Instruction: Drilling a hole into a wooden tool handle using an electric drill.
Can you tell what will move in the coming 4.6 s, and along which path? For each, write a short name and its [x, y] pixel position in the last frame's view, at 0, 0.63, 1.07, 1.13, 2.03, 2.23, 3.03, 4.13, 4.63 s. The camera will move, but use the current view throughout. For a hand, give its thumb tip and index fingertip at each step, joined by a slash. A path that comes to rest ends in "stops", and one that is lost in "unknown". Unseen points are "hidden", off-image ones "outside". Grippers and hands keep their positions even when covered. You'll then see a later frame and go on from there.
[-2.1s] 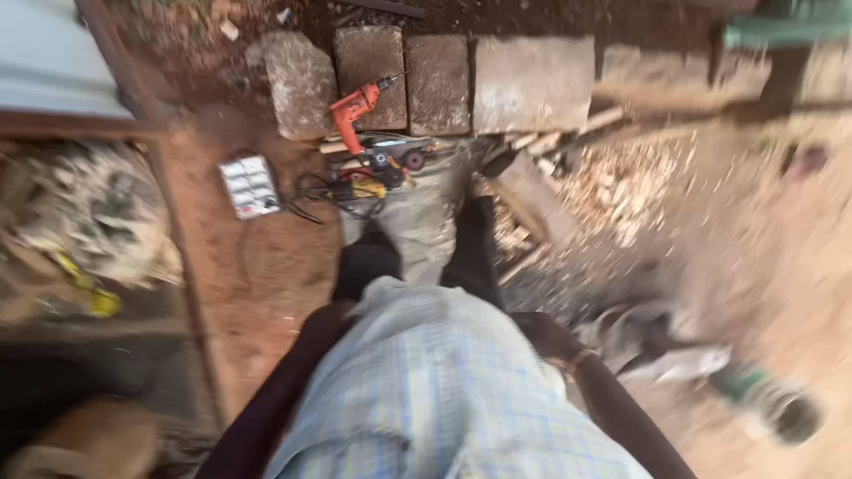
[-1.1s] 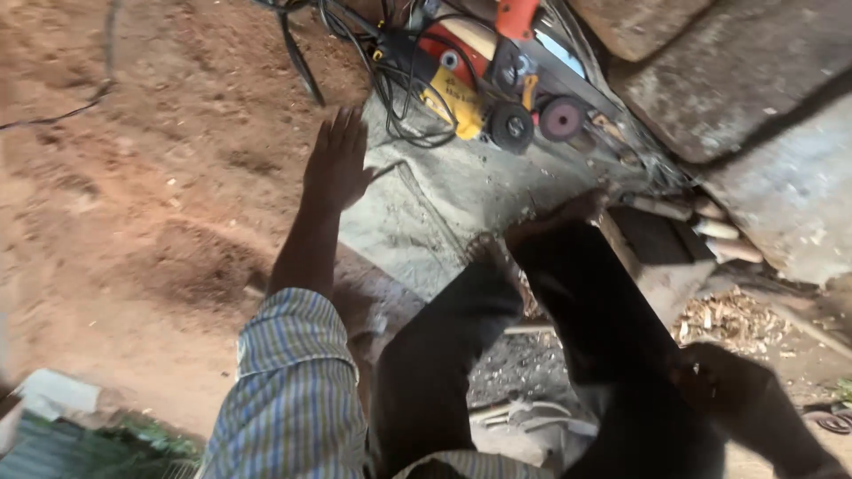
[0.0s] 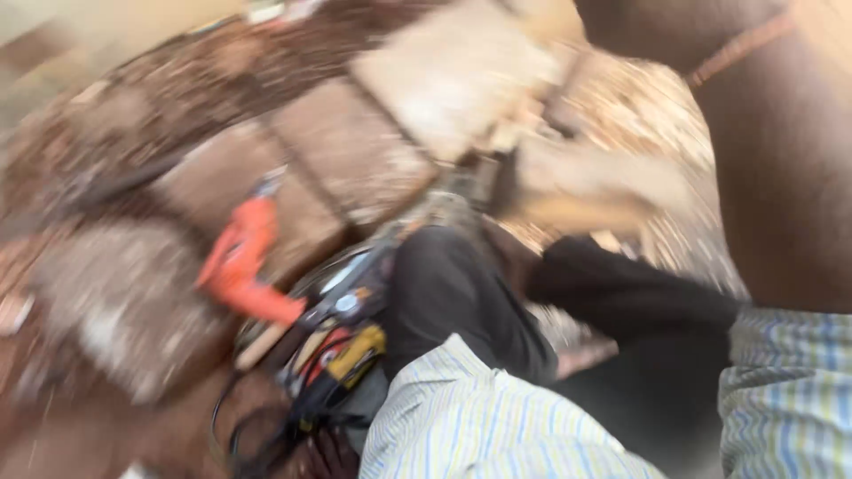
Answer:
orange electric drill: [242, 255] [242, 255] [272, 170] [257, 165] [524, 243] [515, 298] [523, 332] [518, 336] [517, 325]
left hand: [349, 435]/[340, 423] [385, 310]/[382, 309] [327, 181]/[288, 142] [310, 182]/[278, 159] [586, 222]/[596, 203] [576, 264]/[580, 253] [599, 297]/[597, 287] [595, 284]/[593, 289] [593, 282]/[597, 287]

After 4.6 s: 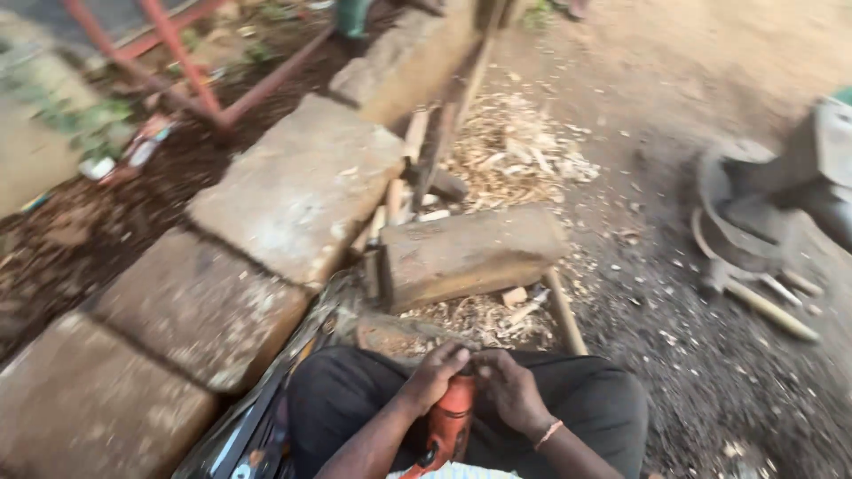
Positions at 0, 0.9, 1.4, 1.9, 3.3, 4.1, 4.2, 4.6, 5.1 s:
metal chuck key: hidden [482, 349] [481, 342] [488, 339] [463, 350] [474, 341] [473, 341] [471, 341] [469, 331]
left hand: [463, 350]/[474, 348] [463, 357]/[468, 341] [466, 354]/[473, 338] [468, 363]/[473, 339] [453, 357]/[460, 342] [460, 359]/[455, 342] [460, 359]/[457, 343] [456, 360]/[461, 346] [452, 345]/[451, 331]
right hand: [481, 374]/[475, 363] [491, 349]/[485, 343] [493, 338]/[486, 335] [488, 343]/[484, 345] [471, 345]/[462, 340] [484, 333]/[474, 329] [481, 335]/[472, 325] [476, 344]/[476, 335] [472, 339]/[466, 336]

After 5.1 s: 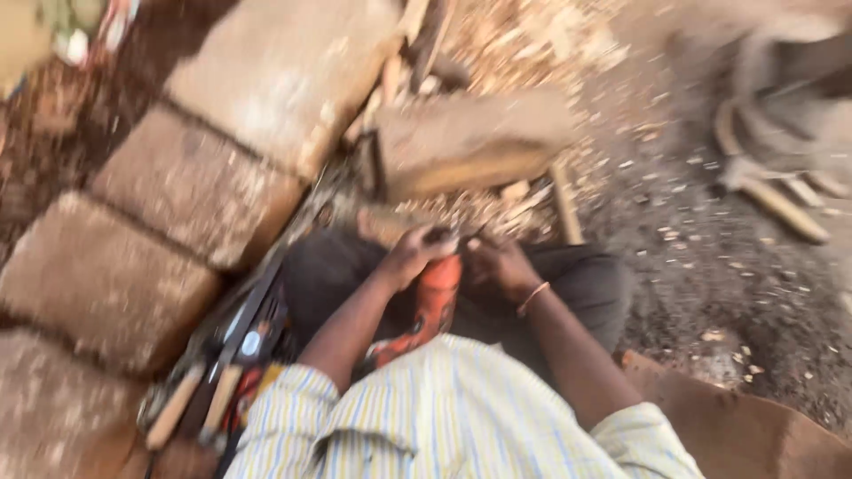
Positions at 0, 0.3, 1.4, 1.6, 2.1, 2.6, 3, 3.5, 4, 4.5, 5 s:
orange electric drill: [435, 297] [429, 285] [426, 302] [420, 297] [411, 292] [417, 289] [422, 296] [422, 295] [421, 299] stops
metal chuck key: [470, 234] [469, 228] [475, 250] [462, 244] [494, 260] [476, 245] [460, 240] [458, 238] [457, 242] [450, 235] [451, 243]
left hand: [449, 245]/[451, 232] [452, 238]/[455, 220] [464, 253]/[462, 244] [454, 247]/[453, 241] [415, 221]/[433, 219] [436, 244]/[437, 229] [441, 249]/[445, 230] [442, 249]/[446, 230] [442, 255]/[445, 235] [436, 240]/[450, 237] [443, 251]/[443, 239]
right hand: [472, 242]/[466, 239] [483, 215]/[469, 228] [478, 260]/[467, 248] [464, 248]/[461, 240] [495, 255]/[482, 234] [476, 251]/[474, 242] [468, 242]/[469, 235] [465, 240]/[465, 233] [465, 249]/[461, 244] [467, 257]/[449, 241] [462, 249]/[452, 242]

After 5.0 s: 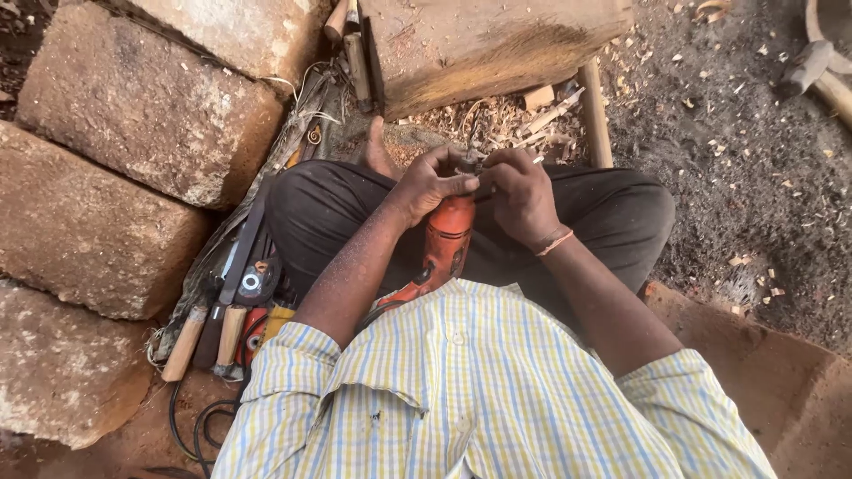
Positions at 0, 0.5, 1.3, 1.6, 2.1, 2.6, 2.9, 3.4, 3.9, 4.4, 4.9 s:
metal chuck key: [486, 173] [489, 171] hidden hidden [494, 186] [489, 174] [488, 173] [481, 171] [475, 167] stops
left hand: [474, 181]/[472, 164] [476, 183]/[479, 169] [470, 150]/[477, 153] [467, 146]/[475, 149] [463, 141]/[469, 148] [464, 142]/[475, 144] [464, 143]/[475, 141] [460, 144]/[466, 149] [458, 142]/[464, 148] stops
right hand: [498, 180]/[487, 173] [504, 189]/[494, 188] [485, 191]/[480, 175] [468, 191]/[470, 177] [503, 188]/[505, 166] [494, 186]/[495, 163] [491, 182]/[490, 165] [493, 178]/[488, 163] [489, 179]/[483, 162] [480, 176]/[485, 164] [487, 186]/[471, 156]

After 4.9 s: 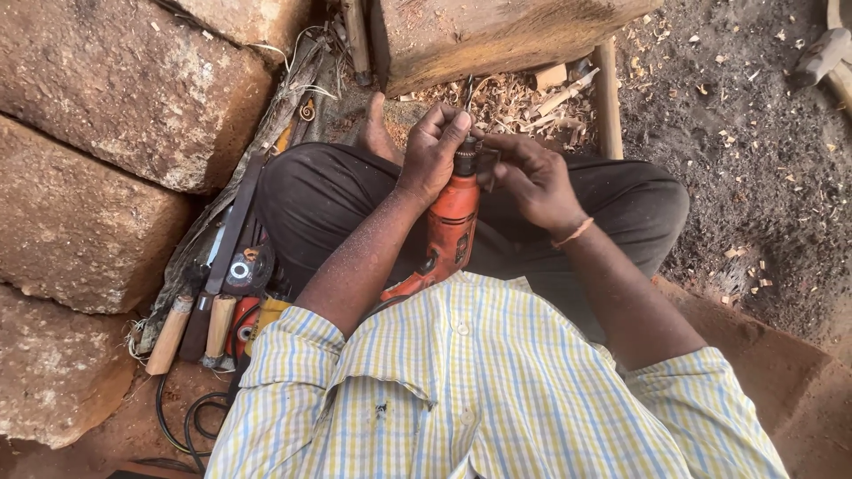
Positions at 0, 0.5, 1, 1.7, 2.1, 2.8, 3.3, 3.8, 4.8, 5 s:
metal chuck key: [489, 152] [479, 152] [494, 91] [517, 4] [517, 4] [517, 4] [517, 4] outside [521, 165] [526, 167]
left hand: [465, 117]/[468, 124] [463, 120]/[470, 126] [467, 124]/[470, 133] [466, 121]/[471, 127] [467, 121]/[471, 127] [463, 119]/[469, 127] [461, 133]/[484, 133] [462, 140]/[469, 142] [479, 153]/[486, 121] [482, 154]/[491, 118]
right hand: [497, 171]/[482, 139] [498, 164]/[487, 144] [538, 22]/[537, 31] [476, 166]/[463, 154] [469, 164]/[462, 155] [460, 166]/[453, 152] [468, 161]/[459, 150] [532, 21]/outside [524, 165]/[521, 147] [525, 154]/[529, 143]

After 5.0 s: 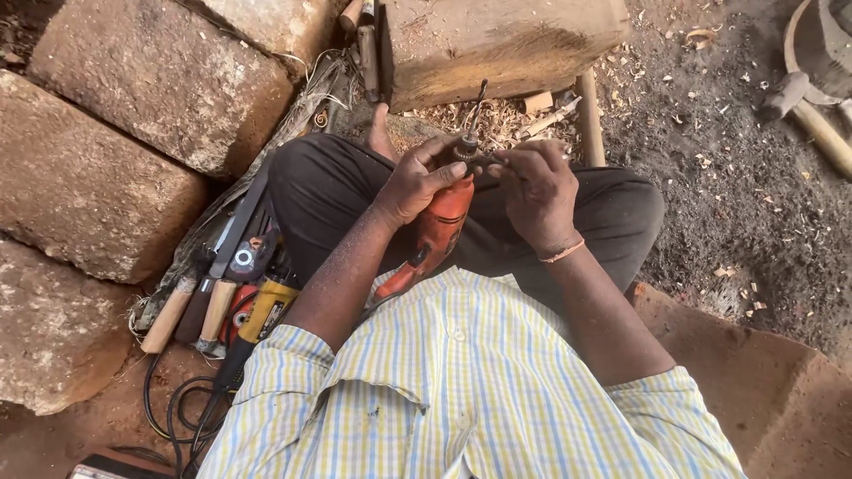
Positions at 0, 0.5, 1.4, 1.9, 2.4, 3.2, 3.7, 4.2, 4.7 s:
metal chuck key: [490, 158] [469, 146] [447, 147] [437, 147] [466, 140] [466, 128] [449, 131] hidden hidden
left hand: [462, 167]/[470, 138] [468, 168]/[477, 141] [467, 167]/[477, 144] [462, 164]/[471, 141] [451, 154]/[448, 133] [455, 152]/[465, 138] [460, 160]/[466, 147] [459, 166]/[466, 150] [448, 173]/[453, 159]
right hand: [498, 165]/[501, 154] [479, 170]/[481, 158] [471, 174]/[457, 162] [463, 165]/[458, 160] [491, 156]/[485, 145] [492, 158]/[485, 145] [498, 164]/[474, 151] [488, 187]/[475, 170] [463, 192]/[462, 176]

